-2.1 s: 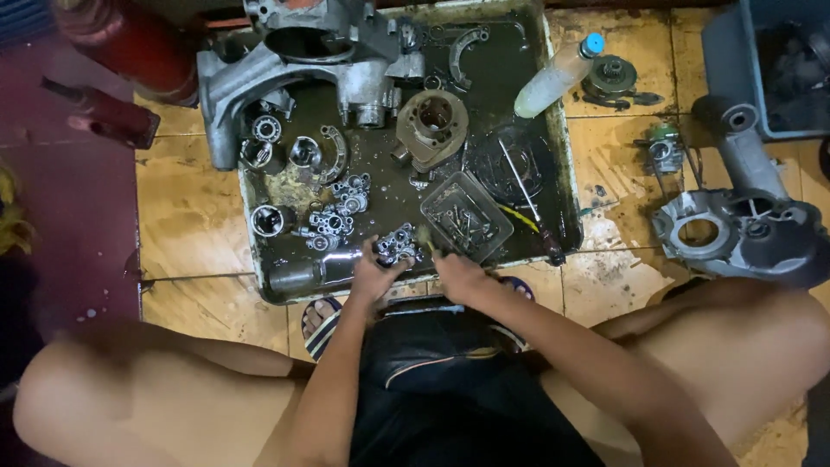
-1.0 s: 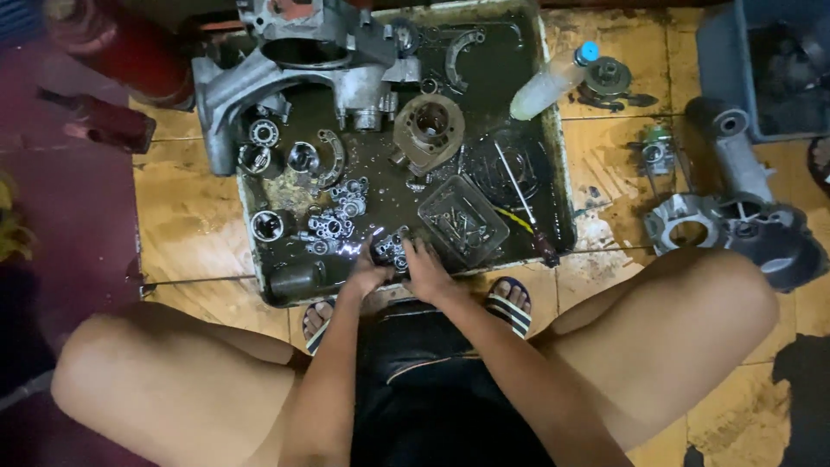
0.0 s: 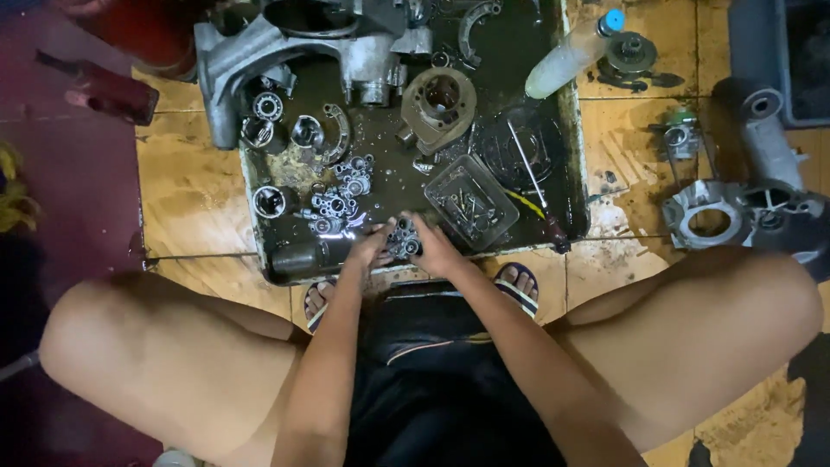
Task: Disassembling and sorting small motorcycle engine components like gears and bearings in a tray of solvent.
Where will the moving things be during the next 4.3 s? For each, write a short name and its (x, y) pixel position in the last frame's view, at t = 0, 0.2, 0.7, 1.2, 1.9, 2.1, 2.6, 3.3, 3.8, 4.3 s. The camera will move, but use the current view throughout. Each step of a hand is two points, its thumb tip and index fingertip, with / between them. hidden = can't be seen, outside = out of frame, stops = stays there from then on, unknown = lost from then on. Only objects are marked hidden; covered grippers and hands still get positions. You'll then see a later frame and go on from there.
left hand: (397, 218)/(384, 226) (389, 224)/(382, 227) (380, 230)/(387, 223) (390, 222)/(392, 217) (394, 214)/(389, 213) (386, 211)/(385, 219) (388, 224)/(390, 217) (396, 220)/(390, 218) (389, 218)/(386, 215) (383, 218)/(383, 212)
right hand: (408, 259)/(405, 217) (402, 260)/(408, 216) (396, 264)/(407, 218) (398, 263)/(410, 220) (398, 257)/(412, 212) (395, 258)/(411, 214) (406, 256)/(414, 216) (410, 253)/(425, 212) (402, 256)/(416, 229) (399, 250)/(425, 213)

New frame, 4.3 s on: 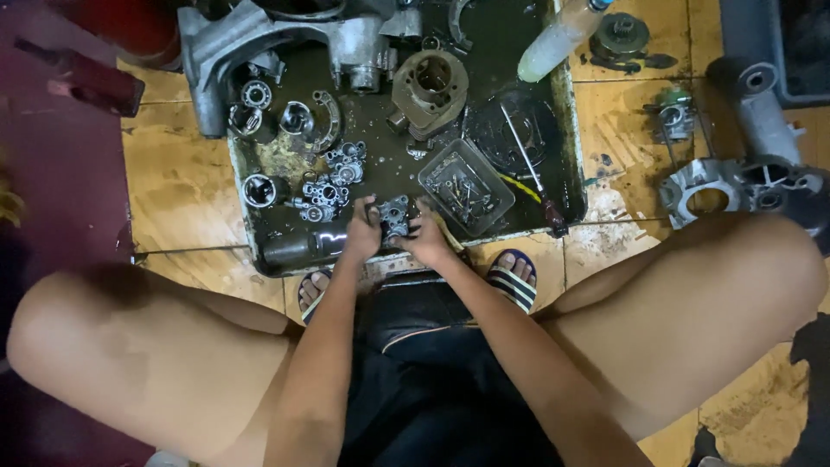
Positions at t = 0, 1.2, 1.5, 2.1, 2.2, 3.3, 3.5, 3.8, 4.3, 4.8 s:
left hand: (377, 208)/(377, 202) (377, 198)/(377, 214) (366, 208)/(375, 216) (381, 203)/(379, 228) (380, 201)/(380, 228) (370, 207)/(367, 223) (370, 210)/(364, 214) (385, 215)/(373, 216) (367, 199)/(374, 197) (367, 199)/(373, 201)
right hand: (395, 241)/(421, 204) (392, 212)/(397, 196) (386, 220)/(392, 204) (391, 241)/(401, 216) (384, 240)/(399, 217) (485, 177)/(484, 169) (484, 190)/(481, 184) (484, 199)/(479, 193) (462, 202)/(457, 196) (445, 193)/(440, 187)

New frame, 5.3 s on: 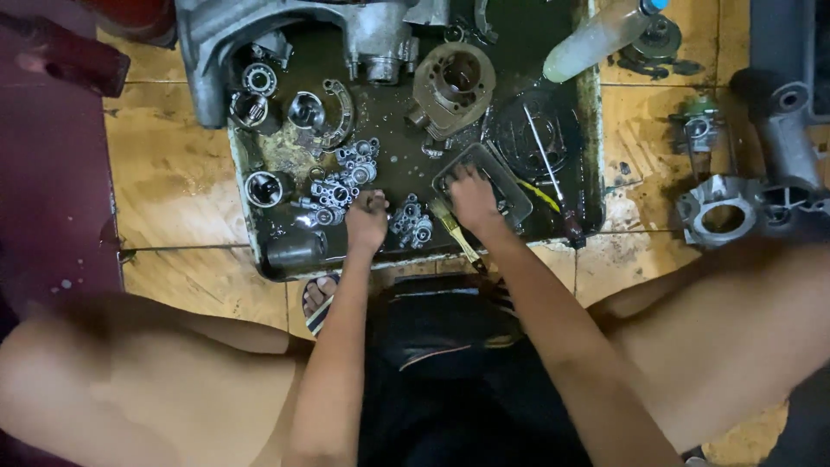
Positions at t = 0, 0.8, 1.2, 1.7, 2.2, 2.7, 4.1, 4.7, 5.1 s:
left hand: (380, 194)/(385, 197) (382, 205)/(385, 209) (394, 217)/(391, 216) (406, 225)/(401, 219) (403, 224)/(396, 219) (403, 226)/(397, 220) (402, 229)/(399, 230) (382, 206)/(373, 213) (383, 209)/(390, 218)
right hand: (453, 196)/(449, 185) (458, 195)/(453, 184) (483, 172)/(483, 164) (467, 213)/(467, 210) (468, 206)/(470, 197) (441, 187)/(449, 175) (449, 193)/(461, 170) (436, 204)/(436, 192) (413, 219)/(407, 216)

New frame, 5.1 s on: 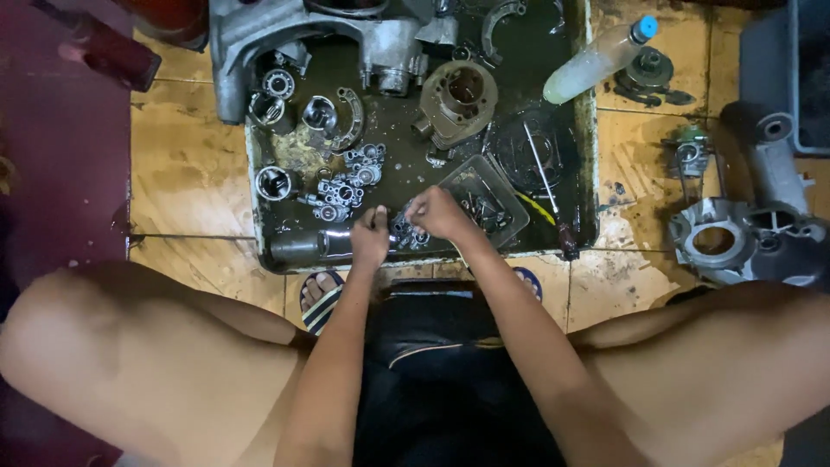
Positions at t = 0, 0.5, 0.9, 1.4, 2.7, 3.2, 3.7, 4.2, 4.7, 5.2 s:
left hand: (385, 211)/(391, 221) (394, 217)/(392, 223) (399, 226)/(400, 223) (395, 231)/(394, 224) (396, 250)/(386, 240) (401, 239)/(393, 224) (399, 233)/(394, 221) (399, 224)/(393, 224) stops
right hand: (413, 221)/(407, 218) (405, 220)/(407, 215) (403, 218)/(404, 216) (417, 207)/(412, 205) (415, 224)/(405, 223) (439, 210)/(439, 212) (433, 215)/(432, 213) (418, 226)/(414, 228) (419, 221)/(416, 222) (428, 217)/(428, 217)

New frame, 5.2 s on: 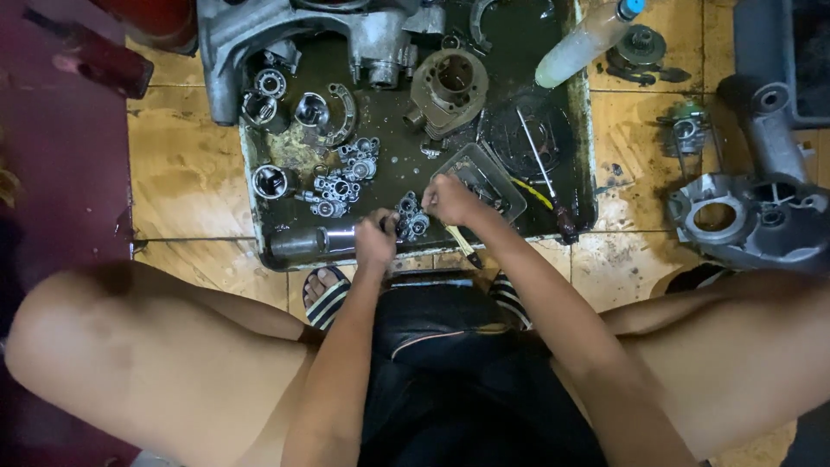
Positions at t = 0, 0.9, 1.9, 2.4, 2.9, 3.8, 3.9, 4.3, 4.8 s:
long screwdriver with dark red handle: (546, 179) (546, 179) (546, 179) (546, 179) (546, 179) (551, 178) (558, 178) (643, 124) (482, 163)
right hand: (426, 209)/(425, 209) (403, 215)/(401, 217) (404, 220)/(398, 218) (407, 220)/(398, 212) (492, 196)/(495, 195) (557, 223)/(564, 215) (562, 219)/(565, 222) (644, 160)/(667, 127) (478, 204)/(481, 187)

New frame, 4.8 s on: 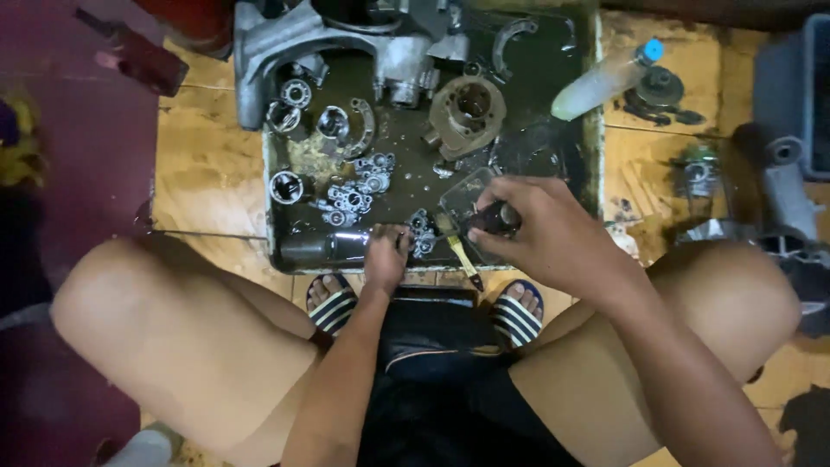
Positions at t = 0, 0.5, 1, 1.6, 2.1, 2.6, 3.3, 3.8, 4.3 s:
long screwdriver with dark red handle: (482, 223) (451, 207) (430, 213) (427, 231) hidden hidden hidden hidden hidden
left hand: (408, 237)/(407, 233) (410, 240)/(404, 236) (409, 238)/(405, 235) (411, 240)/(403, 251) (409, 249)/(402, 246) (408, 250)/(401, 249) (408, 252)/(403, 252) (405, 248)/(400, 250) (403, 247)/(397, 243)
right hand: (483, 236)/(487, 220) (437, 230)/(443, 218) (433, 236)/(435, 222) (433, 244)/(425, 225) (402, 251)/(409, 222) (407, 238)/(421, 223) (409, 245)/(405, 225) (407, 233)/(421, 210) (413, 242)/(408, 226)

